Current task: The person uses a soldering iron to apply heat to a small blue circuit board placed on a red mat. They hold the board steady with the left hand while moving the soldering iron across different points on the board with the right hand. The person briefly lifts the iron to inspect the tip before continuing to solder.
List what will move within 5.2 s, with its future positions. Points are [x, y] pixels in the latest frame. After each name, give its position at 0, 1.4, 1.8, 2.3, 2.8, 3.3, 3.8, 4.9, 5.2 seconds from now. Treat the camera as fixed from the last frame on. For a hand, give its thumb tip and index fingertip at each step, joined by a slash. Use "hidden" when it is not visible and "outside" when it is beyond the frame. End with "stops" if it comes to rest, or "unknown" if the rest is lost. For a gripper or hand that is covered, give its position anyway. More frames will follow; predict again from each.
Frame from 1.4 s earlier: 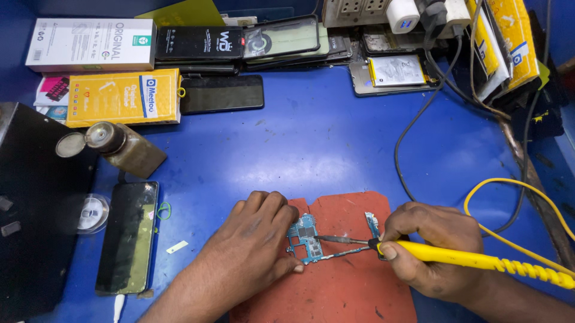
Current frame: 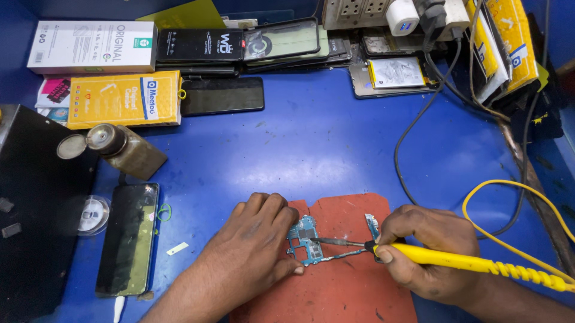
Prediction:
yellow soldering iron: [440, 258] [439, 257] [436, 253] [444, 252] [442, 250] [430, 248] [426, 247] [422, 249] [422, 250]
right hand: [381, 247]/[389, 240] [379, 246]/[387, 239] [379, 242]/[385, 235] [383, 239]/[393, 233] [383, 238]/[391, 232] [372, 240]/[381, 230] [370, 242]/[376, 230] stops

